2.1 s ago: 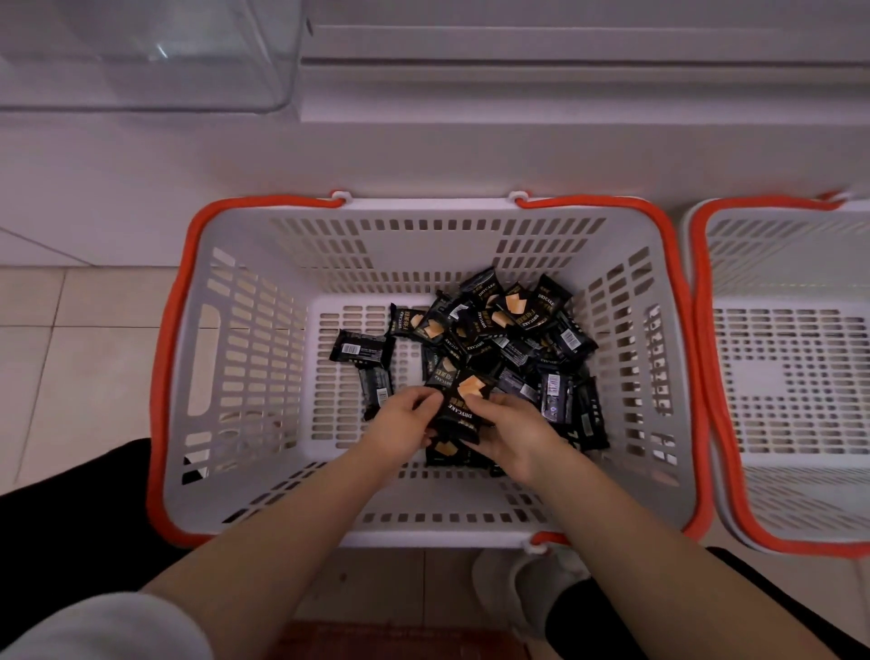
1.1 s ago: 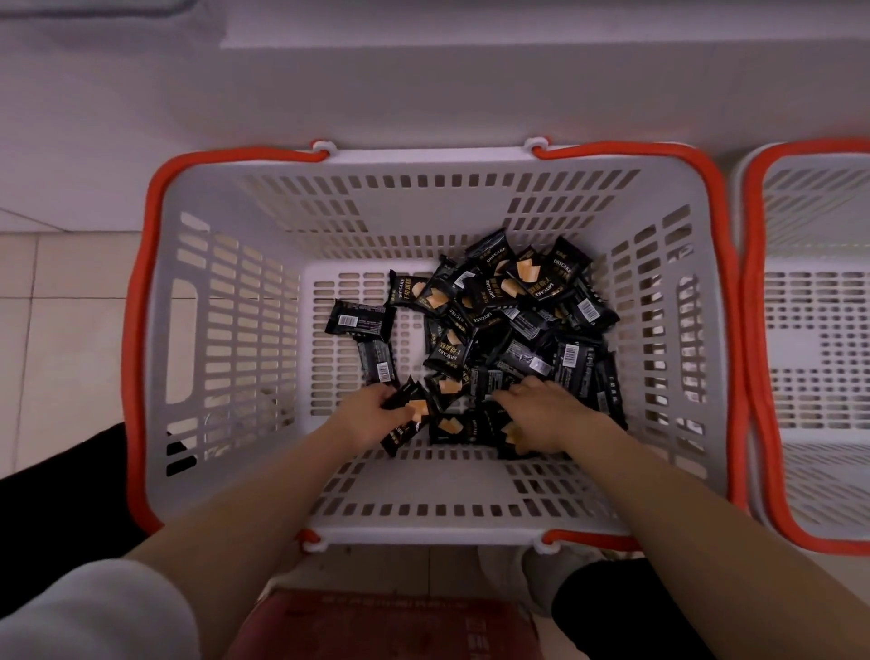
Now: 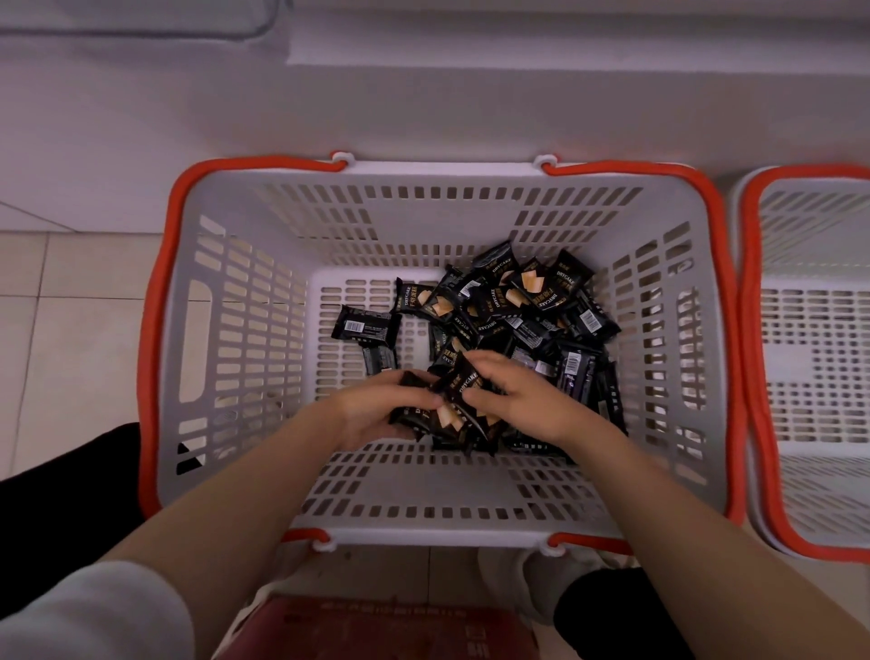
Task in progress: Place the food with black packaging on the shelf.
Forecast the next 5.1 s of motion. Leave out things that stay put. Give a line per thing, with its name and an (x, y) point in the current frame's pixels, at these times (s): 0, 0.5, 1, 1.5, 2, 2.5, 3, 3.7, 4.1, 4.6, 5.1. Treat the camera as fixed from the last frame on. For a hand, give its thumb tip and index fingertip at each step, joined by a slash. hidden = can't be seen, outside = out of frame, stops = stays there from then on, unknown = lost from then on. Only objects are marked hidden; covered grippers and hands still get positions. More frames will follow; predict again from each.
bunch of black snack packets: (438, 412) (440, 404) (481, 365) (499, 363) (528, 335) (447, 384) hidden outside outside outside outside
black snack packet: (366, 327) (366, 327) (373, 322) (399, 325) (409, 344) outside hidden hidden hidden hidden hidden
left hand: (443, 408)/(453, 390) (419, 340)/(430, 363) (365, 343)/(373, 301) (409, 335)/(405, 323) (403, 321)/(418, 317) outside/(308, 519) unknown
right hand: (458, 391)/(444, 369) (438, 383)/(432, 389) (476, 343)/(466, 351) (496, 342)/(486, 351) (521, 330)/(510, 320) (301, 452)/(238, 448) unknown

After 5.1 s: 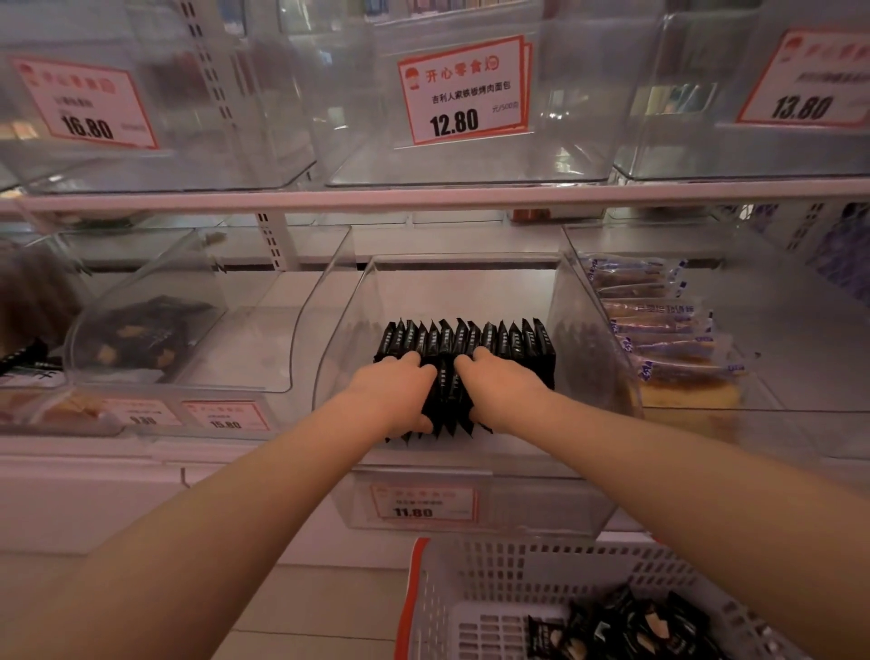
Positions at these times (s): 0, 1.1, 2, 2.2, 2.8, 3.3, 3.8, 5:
bunch of black snack packets: (453, 399) (467, 387) stops
left hand: (434, 419)/(423, 376) outside outside outside outside outside outside outside
right hand: (478, 403)/(461, 368) outside outside outside outside outside outside/(647, 658) outside

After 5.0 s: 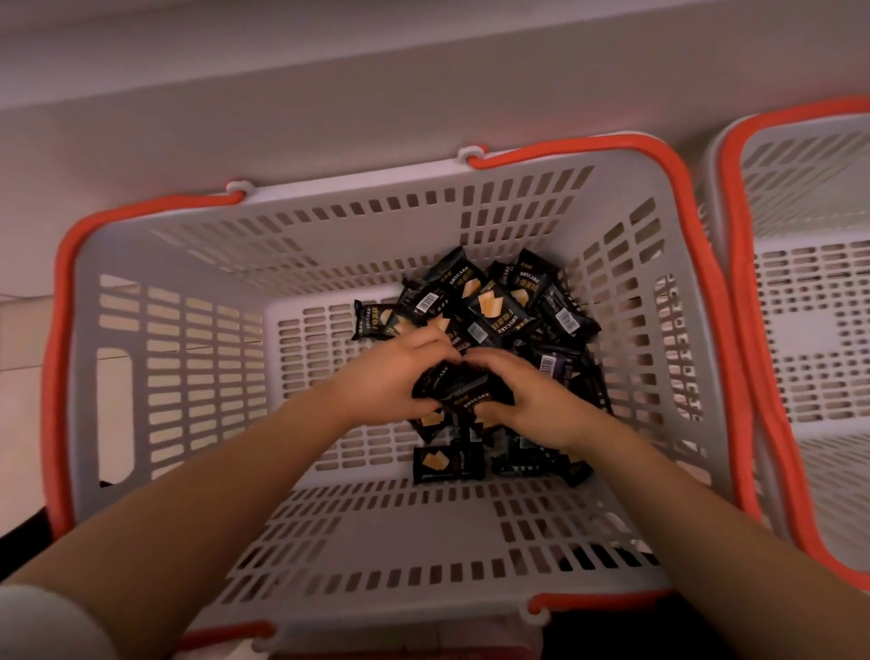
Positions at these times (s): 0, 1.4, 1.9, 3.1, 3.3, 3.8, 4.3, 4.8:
bunch of black snack packets: (465, 386) (420, 310) hidden outside outside outside hidden hidden
left hand: (442, 398)/(462, 353) (204, 424)/(257, 329) unknown
right hand: (468, 406)/(451, 358) (414, 310)/(403, 284) unknown

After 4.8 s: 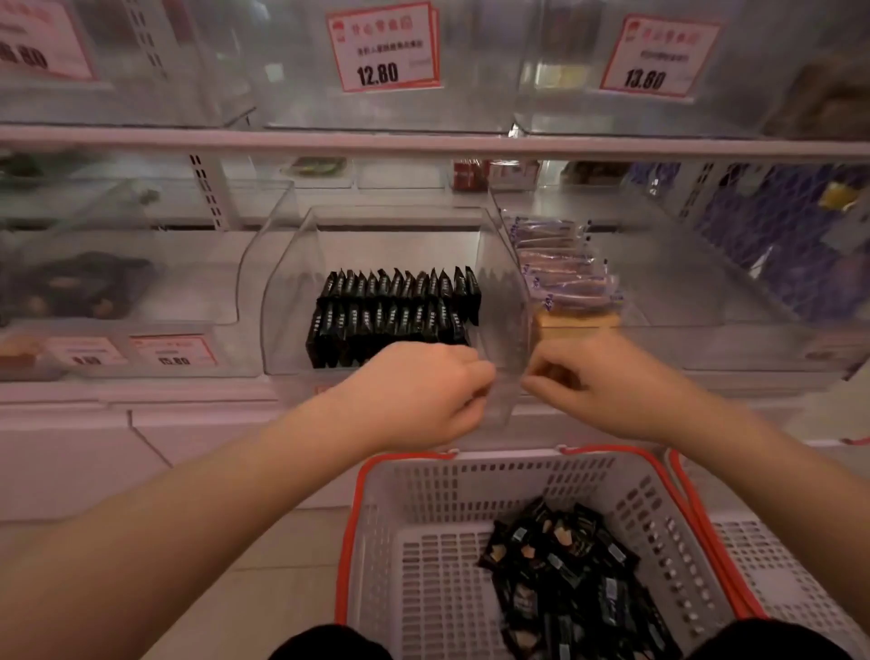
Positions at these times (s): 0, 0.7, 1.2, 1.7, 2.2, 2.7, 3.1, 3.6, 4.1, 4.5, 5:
black snack packet: hidden hidden (527, 606) (533, 603) (540, 589) (545, 614) hidden hidden hidden hidden hidden
bunch of black snack packets: hidden hidden hidden (599, 589) (581, 612) (554, 619) (584, 602) (606, 587) (596, 580) (589, 583) (586, 588)
black snack packet: hidden hidden (558, 555) (558, 555) (558, 555) (558, 555) (558, 555) (561, 574) (573, 571) hidden hidden
left hand: (490, 392)/(483, 384) (545, 593)/(531, 588) (533, 620)/(509, 597) (542, 616)/(521, 604) (527, 591)/(526, 580) (558, 638)/(548, 607) (564, 569)/(561, 564) (562, 585)/(562, 552) (575, 567)/(584, 572) (541, 561)/(534, 568) (527, 582)/(502, 579)
right hand: (515, 380)/(528, 387) (632, 595)/(636, 597) (614, 623)/(603, 568) (602, 576)/(597, 574) (580, 597)/(577, 593) (559, 618)/(548, 561) (584, 609)/(577, 583) (602, 575)/(609, 561) (594, 569)/(597, 551) (583, 563)/(586, 547) (582, 567)/(583, 553)

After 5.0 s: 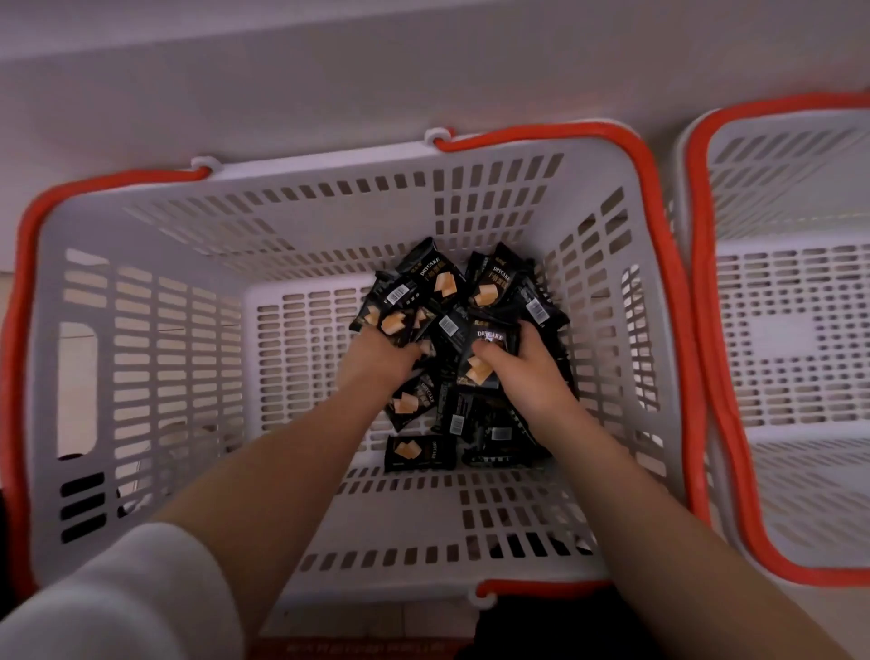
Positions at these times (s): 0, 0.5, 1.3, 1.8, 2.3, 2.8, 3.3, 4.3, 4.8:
bunch of black snack packets: (487, 354) (546, 213) hidden outside hidden hidden hidden hidden hidden
black snack packet: (404, 324) (152, 338) hidden hidden hidden hidden hidden hidden hidden
left hand: (415, 343)/(387, 338) (222, 352)/(161, 300) unknown
right hand: (476, 336)/(491, 311) (502, 193)/(502, 153) unknown

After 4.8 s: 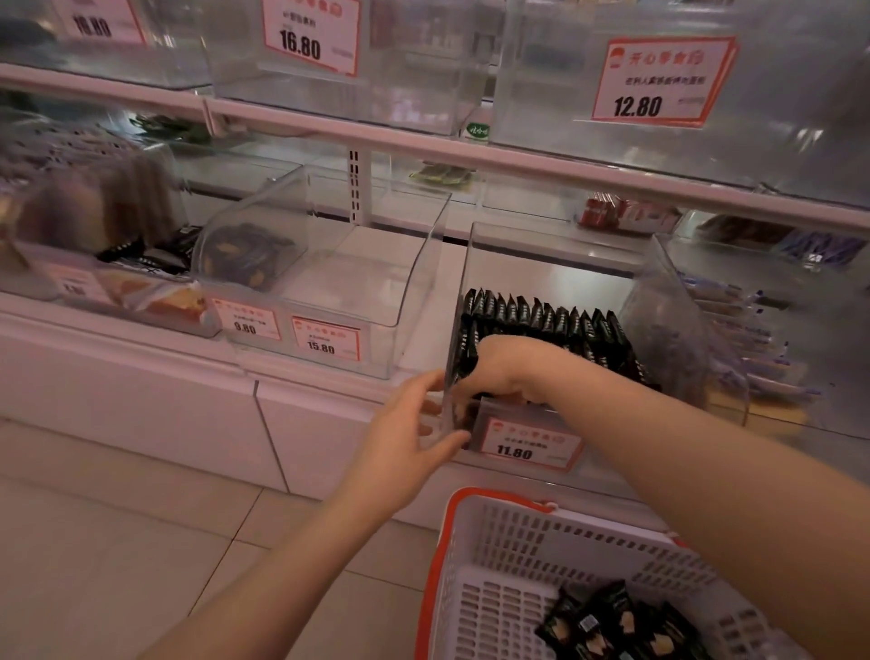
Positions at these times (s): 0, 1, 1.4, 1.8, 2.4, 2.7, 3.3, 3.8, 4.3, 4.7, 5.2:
bunch of black snack packets: hidden (641, 392) (619, 389) (600, 371) (597, 371) (623, 379) (623, 379) hidden hidden hidden hidden
left hand: (469, 431)/(453, 368) (614, 383)/(613, 356) (603, 399)/(591, 370) (602, 373)/(586, 347) (584, 381)/(576, 342) (651, 371)/(639, 360) outside/(630, 656) outside outside outside outside
right hand: (442, 391)/(473, 387) (669, 348)/(653, 345) (628, 389)/(607, 371) (621, 382)/(610, 358) (626, 395)/(613, 386) (678, 363)/(660, 355) outside outside/(649, 650) outside/(646, 655) outside outside

